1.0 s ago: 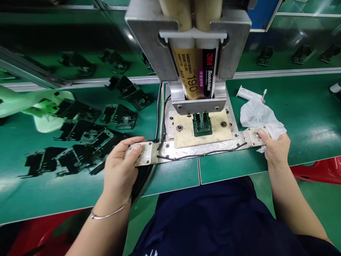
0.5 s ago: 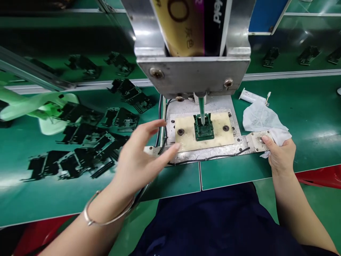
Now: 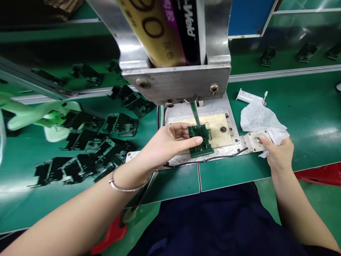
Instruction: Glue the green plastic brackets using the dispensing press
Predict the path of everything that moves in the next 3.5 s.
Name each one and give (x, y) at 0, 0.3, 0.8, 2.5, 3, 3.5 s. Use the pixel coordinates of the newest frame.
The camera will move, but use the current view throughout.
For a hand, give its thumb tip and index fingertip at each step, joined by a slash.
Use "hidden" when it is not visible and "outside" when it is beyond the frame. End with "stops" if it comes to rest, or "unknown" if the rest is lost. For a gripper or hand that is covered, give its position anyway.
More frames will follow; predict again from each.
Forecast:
green plastic bracket: (200, 140) (204, 166) (223, 205) hidden hidden hidden
crumpled white wiping cloth: (276, 137) (276, 169) (236, 219) (252, 49) (300, 134) (289, 143)
left hand: (205, 141)/(196, 132) (207, 183)/(200, 153) (221, 237)/(219, 206) unknown
right hand: (258, 135)/(266, 129) (259, 169)/(260, 163) (239, 216)/(242, 229) (241, 52)/(246, 57) (283, 131)/(282, 136) (277, 139)/(278, 138)

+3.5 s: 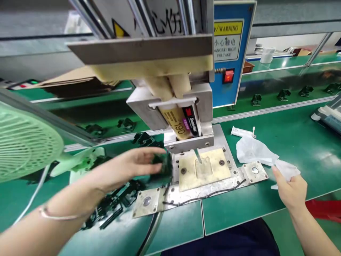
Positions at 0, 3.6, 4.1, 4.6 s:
green plastic bracket: (163, 164) (204, 168) stops
left hand: (172, 176)/(174, 161) (155, 193)/(157, 184) (154, 193)/(157, 185) (154, 192)/(153, 184)

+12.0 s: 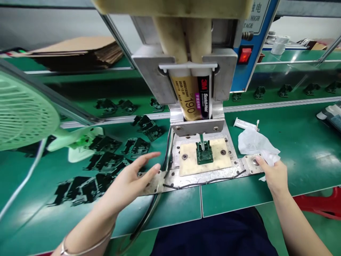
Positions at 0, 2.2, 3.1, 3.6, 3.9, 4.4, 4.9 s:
green plastic bracket: (204, 153) (204, 153) (204, 153) (204, 153) (204, 153) (205, 151) (200, 193)
crumpled white wiping cloth: (270, 159) (268, 160) (272, 159) (272, 159) (271, 160) (271, 160) (276, 171)
left hand: (165, 165)/(162, 154) (156, 165)/(155, 165) (158, 170)/(152, 167) (159, 171)/(152, 167) (156, 171)/(150, 167) (206, 163)/(197, 141) (209, 193)/(206, 180)
right hand: (256, 155)/(260, 154) (253, 156)/(253, 153) (256, 156)/(262, 153) (256, 156)/(262, 153) (255, 156)/(261, 154) (255, 157)/(260, 155) (256, 174)/(259, 170)

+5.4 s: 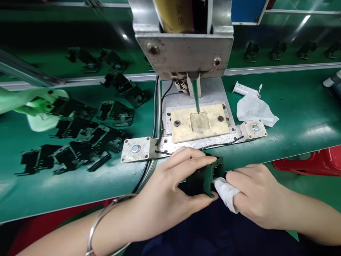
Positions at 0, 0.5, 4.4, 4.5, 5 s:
green plastic bracket: hidden hidden (146, 123) (154, 132) (197, 118)
crumpled white wiping cloth: (226, 193) hidden (291, 143) (290, 143) (285, 137)
left hand: (210, 188)/(219, 162) (211, 186)/(207, 159) (162, 119)/(162, 114) (162, 119)/(162, 114) (201, 127)/(193, 109)

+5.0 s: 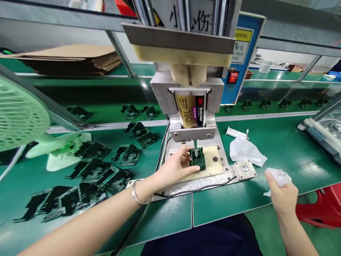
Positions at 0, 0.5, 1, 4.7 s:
crumpled white wiping cloth: (278, 178) (259, 167) (260, 168) (220, 214)
left hand: (200, 168)/(194, 151) (163, 187)/(163, 185) (183, 182)/(182, 172) (214, 232)/(221, 228)
right hand: (265, 172)/(267, 173) (245, 165)/(251, 163) (246, 165)/(252, 163) (221, 250)/(210, 212)

